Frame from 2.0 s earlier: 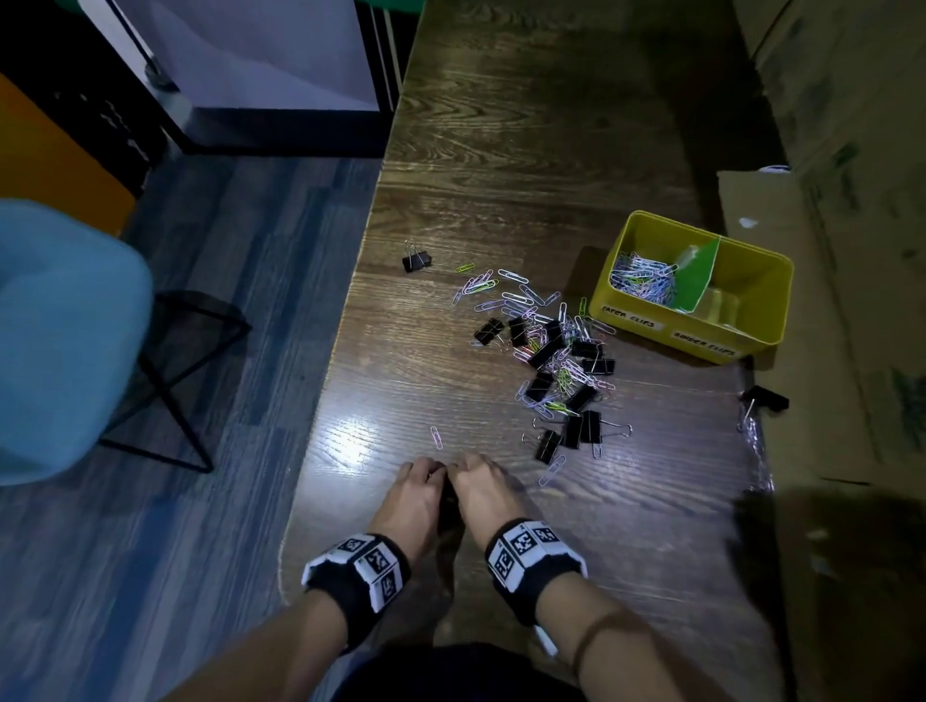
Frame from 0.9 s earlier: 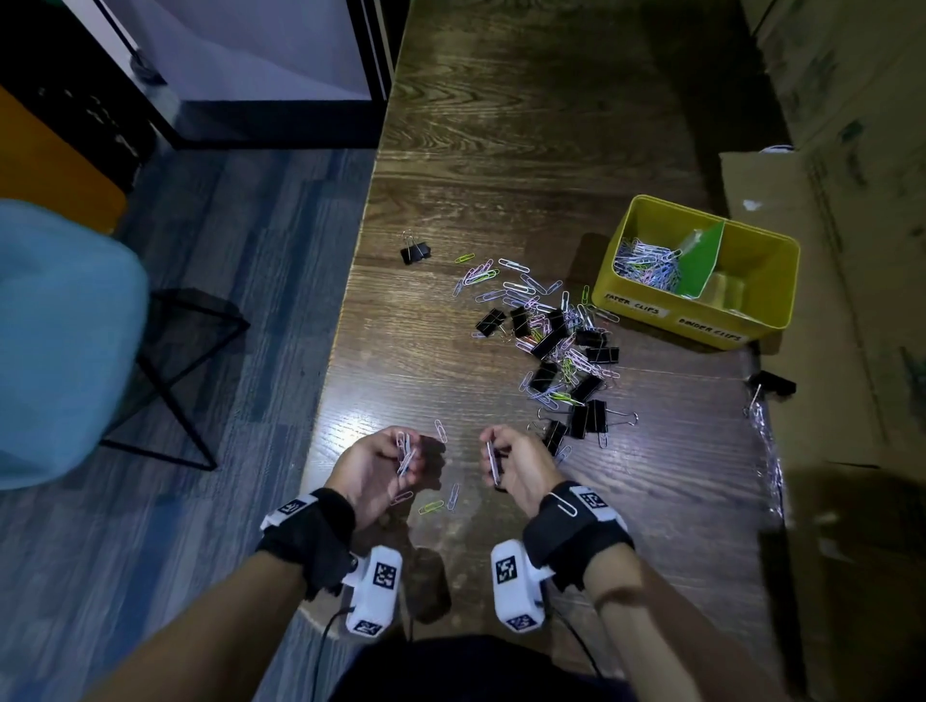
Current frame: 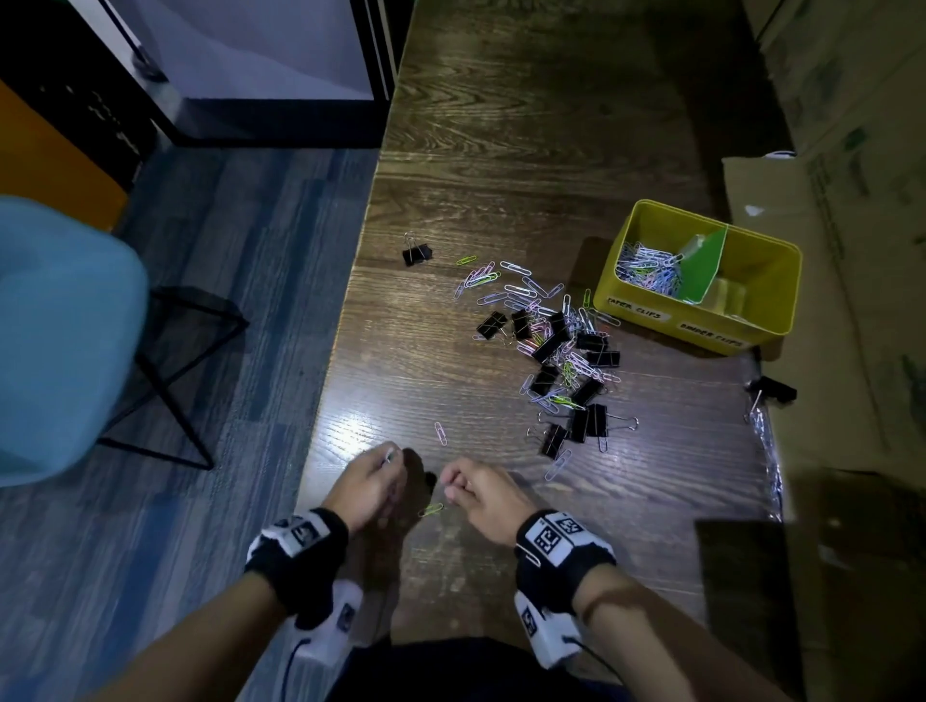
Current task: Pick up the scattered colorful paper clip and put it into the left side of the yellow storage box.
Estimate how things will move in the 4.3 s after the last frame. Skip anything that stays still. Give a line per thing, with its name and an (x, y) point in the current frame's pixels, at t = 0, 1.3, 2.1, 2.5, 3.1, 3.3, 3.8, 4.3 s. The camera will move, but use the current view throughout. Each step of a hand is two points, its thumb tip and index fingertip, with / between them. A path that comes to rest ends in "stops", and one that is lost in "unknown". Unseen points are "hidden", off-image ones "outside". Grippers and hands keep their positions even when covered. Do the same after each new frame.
few colorful paper clips: (389, 454) (422, 433) (676, 241) hidden hidden hidden hidden hidden
black binder clip: (586, 392) (586, 392) (586, 392) (586, 392) (586, 392) (586, 392) (582, 391) (610, 384)
left hand: (406, 469)/(401, 476) (434, 441)/(431, 438) (679, 246)/(684, 246) (588, 269)/(602, 270) (541, 356)/(549, 343) (529, 352)/(541, 329) (554, 381)/(540, 371) (535, 392)/(521, 370)
right hand: (449, 488)/(440, 483) (457, 500)/(448, 493) (703, 231)/(695, 244) (679, 248)/(676, 230) (610, 346)/(611, 346) (640, 335)/(651, 338) (578, 391)/(591, 374) (598, 372)/(612, 368)

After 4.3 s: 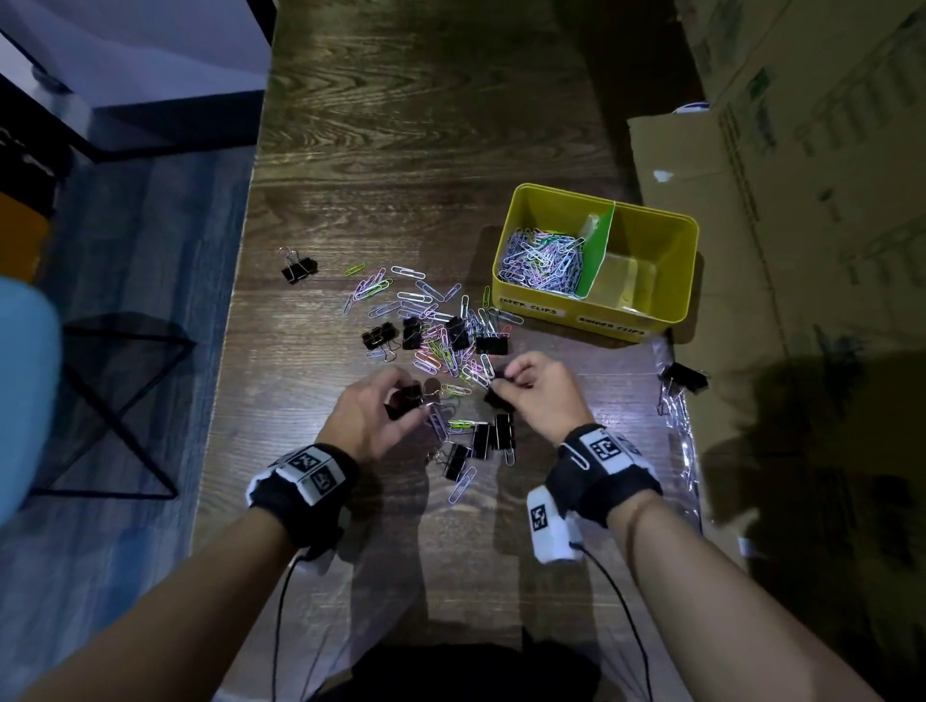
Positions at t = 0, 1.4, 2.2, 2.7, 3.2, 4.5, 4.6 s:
black binder clip: (499, 397) (572, 422) stops
black binder clip: (492, 344) (492, 344) (492, 344) (488, 346) (542, 357) (605, 411) (605, 411)
black binder clip: (456, 462) (401, 471) stops
left hand: (427, 411)/(411, 389) (385, 465)/(394, 456) (461, 521)/(464, 493) (439, 358)/(427, 297) (395, 365)/(398, 330) (362, 352)/(366, 353) (360, 320)/(365, 321)
right hand: (491, 382)/(503, 377) (562, 426)/(572, 397) (510, 451)/(499, 435) (491, 354)/(486, 327) (551, 362)/(549, 352) (433, 417)/(426, 418) (439, 404)/(429, 400)

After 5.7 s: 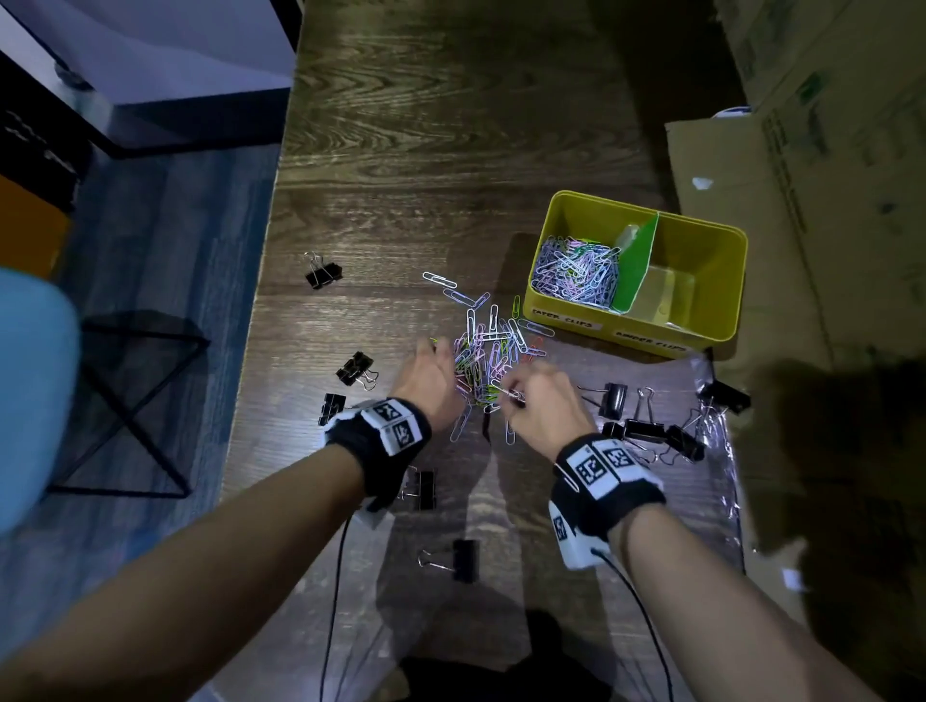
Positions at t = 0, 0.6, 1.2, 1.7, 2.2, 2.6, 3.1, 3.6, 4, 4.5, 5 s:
bunch of colorful paper clips: hidden (483, 363) (465, 374) (445, 347) (564, 199) hidden hidden hidden hidden hidden hidden
bunch of colorful paper clips: hidden (503, 366) (490, 376) (532, 356) (640, 212) hidden hidden hidden hidden hidden hidden
bunch of colorful paper clips: hidden hidden hidden hidden hidden hidden hidden (506, 409) (505, 399) (501, 384) (509, 402)
left hand: (445, 387)/(447, 350) (474, 378)/(474, 330) (462, 385)/(474, 351) (454, 362)/(450, 342) (569, 216)/(573, 193) (549, 243)/(571, 238) (504, 374)/(545, 342) (455, 376)/(463, 334) (466, 432)/(461, 364) (487, 437)/(482, 366) (489, 410)/(491, 396)
right hand: (501, 396)/(503, 388) (488, 388)/(513, 333) (503, 380)/(493, 365) (507, 366)/(516, 344) (610, 224)/(632, 207) (592, 250)/(598, 217) (530, 432)/(530, 392) (520, 428)/(509, 386) (503, 451)/(512, 341) (490, 446)/(521, 366) (510, 409)/(510, 394)

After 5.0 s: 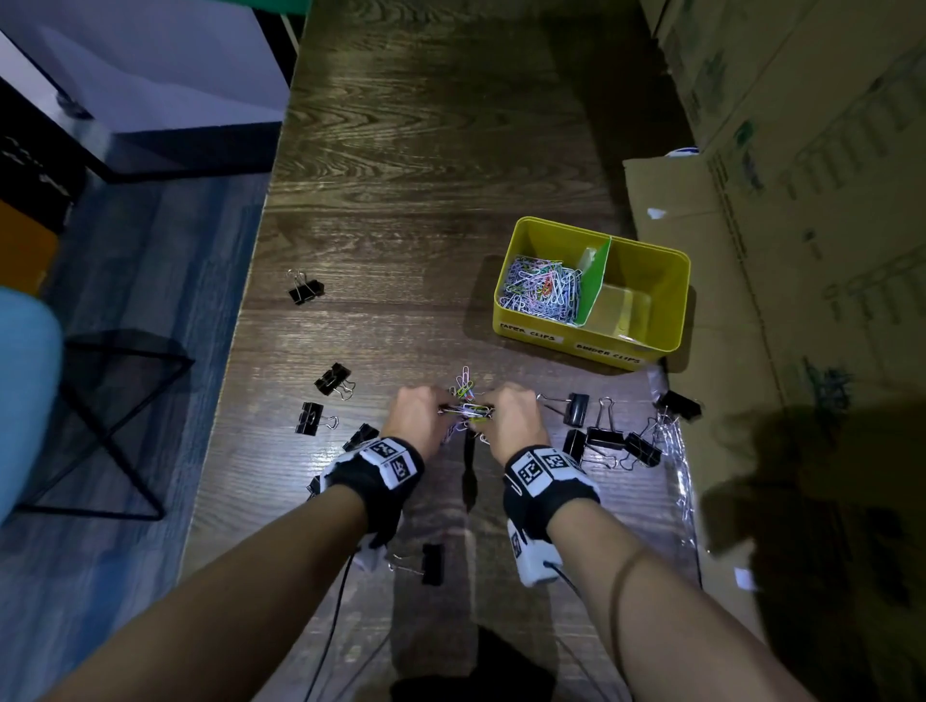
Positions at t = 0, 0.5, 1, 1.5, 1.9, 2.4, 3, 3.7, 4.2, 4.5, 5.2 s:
bunch of colorful paper clips: (453, 410) (430, 391) (495, 268) hidden hidden hidden hidden hidden hidden hidden hidden
bunch of colorful paper clips: (479, 411) (489, 392) (556, 333) (569, 226) (533, 294) hidden hidden hidden hidden hidden hidden
pink and white paper clips: hidden hidden (454, 410) (454, 410) (454, 410) (458, 411) (448, 418) (424, 386) (537, 255) (547, 271) hidden
green and white paper clips: hidden (470, 422) (470, 422) (470, 422) (470, 422) (468, 421) (466, 428) (491, 384) (576, 288) (568, 249) hidden
left hand: (460, 418)/(462, 405) (429, 400)/(431, 386) (492, 280)/(503, 258) (505, 272)/(535, 269) (440, 400)/(485, 372) (448, 457)/(454, 396) (452, 423)/(455, 414) (435, 389)/(437, 380) (542, 273)/(545, 267) (541, 284)/(545, 273) (431, 398)/(436, 399)
right hand: (479, 418)/(480, 404) (478, 399)/(495, 390) (542, 333)/(552, 317) (559, 241)/(570, 231) (504, 293)/(503, 277) (456, 465)/(493, 397) (473, 427)/(477, 427) (489, 395)/(495, 392) (570, 301)/(576, 290) (566, 251)/(579, 248) (476, 381)/(465, 365)

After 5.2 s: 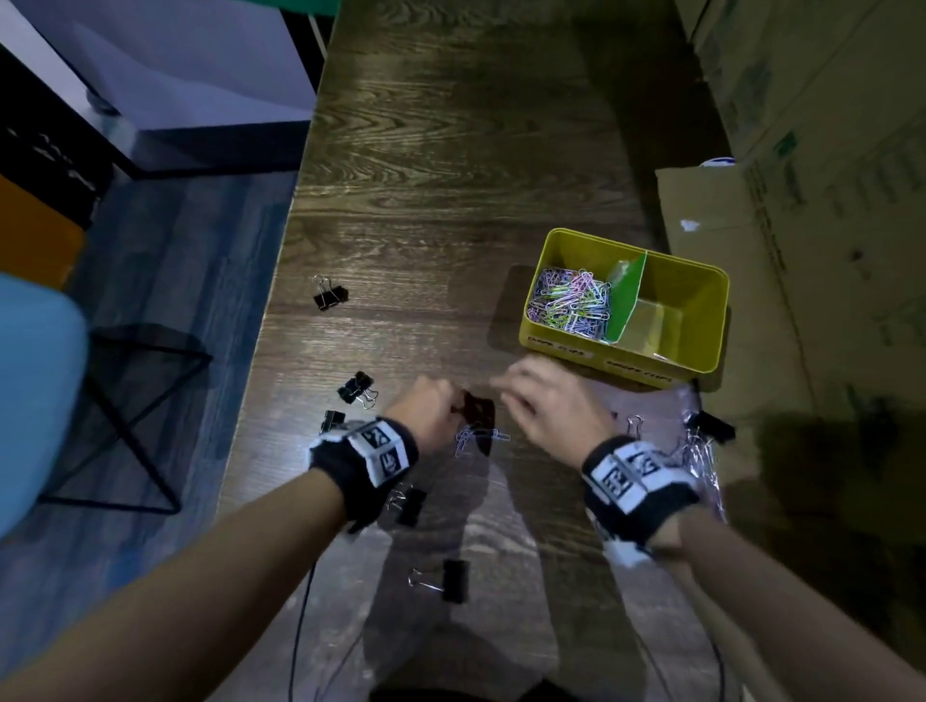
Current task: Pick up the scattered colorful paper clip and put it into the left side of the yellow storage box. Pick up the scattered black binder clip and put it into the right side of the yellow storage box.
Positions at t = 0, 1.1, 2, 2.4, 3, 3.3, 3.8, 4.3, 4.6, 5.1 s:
few pale blue paper clips: (476, 436) (465, 419) (404, 392) (334, 396) (462, 336) (532, 303) hidden hidden hidden hidden
black binder clip: (331, 297) (331, 297) (331, 297) (331, 297) (331, 297) (331, 297) (347, 308) (364, 320) (410, 410) (409, 423)
black binder clip: (604, 428) (604, 428) (604, 428) (604, 428) (604, 428) (604, 428) (604, 428) (598, 427) (525, 458) (500, 474)
black binder clip: (601, 466) (601, 466) (601, 466) (601, 466) (601, 466) (601, 466) (601, 466) (601, 459) (527, 490) (515, 507)
black binder clip: (634, 458) (634, 458) (634, 458) (634, 458) (634, 458) hidden hidden hidden hidden (520, 493)
black binder clip: (352, 507) (352, 507) (352, 507) (352, 507) (352, 507) (352, 507) (352, 507) (352, 507) (364, 506) (383, 505)
left hand: (455, 411)/(460, 411) (447, 422)/(456, 408) (415, 373)/(424, 356) (346, 379)/(362, 351) (415, 351)/(412, 369) (568, 256)/(568, 269) (460, 259)/(472, 248) (371, 337)/(366, 307) (416, 432)/(421, 399) (423, 455)/(409, 405)
right hand: (504, 397)/(493, 380) (509, 451)/(492, 437) (471, 399)/(449, 392) (453, 443)/(453, 435) (479, 411)/(476, 422) (618, 253)/(584, 275) (620, 306)/(601, 284) (573, 443)/(599, 403) (507, 479)/(526, 431) (507, 475)/(537, 426)

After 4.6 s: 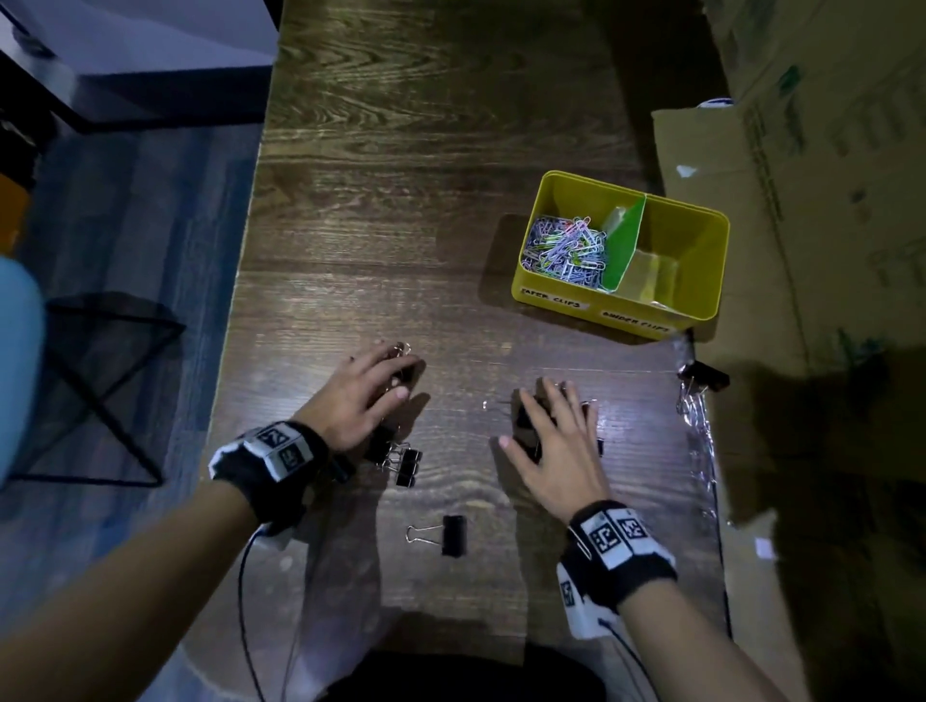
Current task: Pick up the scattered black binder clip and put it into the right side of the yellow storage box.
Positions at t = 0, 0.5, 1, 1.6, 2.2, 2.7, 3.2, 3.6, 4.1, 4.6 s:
black binder clip: (402, 365) (403, 377) (484, 351) (484, 351) (484, 351) (484, 351) (484, 351) (484, 351) hidden hidden
black binder clip: (708, 376) (708, 376) (690, 367) (532, 434) (508, 451) (514, 445) (582, 426) (669, 391) (718, 265) (677, 272)
black binder clip: (524, 410) (500, 426) (512, 391) (512, 391) (512, 391) (512, 391) (512, 391) (512, 391) hidden hidden
black binder clip: (527, 441) (518, 457) (505, 479) (505, 479) (496, 470) (501, 457) (575, 429) (743, 389) (777, 235) hidden
black binder clip: hidden (524, 442) (493, 418) (493, 418) (493, 418) (493, 418) (493, 418) (493, 418) hidden hidden
black binder clip: (357, 465) (377, 464) (397, 462) (435, 436) (405, 442) (384, 446) (428, 454) (383, 415) (676, 243) (650, 275)
black binder clip: (408, 468) (408, 468) (431, 496) (475, 473) stops
left hand: (409, 388)/(411, 356) (416, 412)/(399, 362) (444, 549)/(431, 445) (478, 498)/(462, 416) (443, 465)/(435, 401) (398, 447)/(399, 421) (459, 455)/(440, 447) (383, 416)/(375, 423) (698, 233)/(691, 205) (605, 270)/(607, 270)
right hand: (503, 433)/(521, 386) (503, 429)/(531, 380) (663, 373)/(709, 350) (528, 441)/(528, 402) (492, 461)/(477, 416) (509, 437)/(498, 417) (587, 394)/(561, 383) (707, 333)/(649, 347) (738, 202)/(706, 214) (690, 296)/(719, 248)

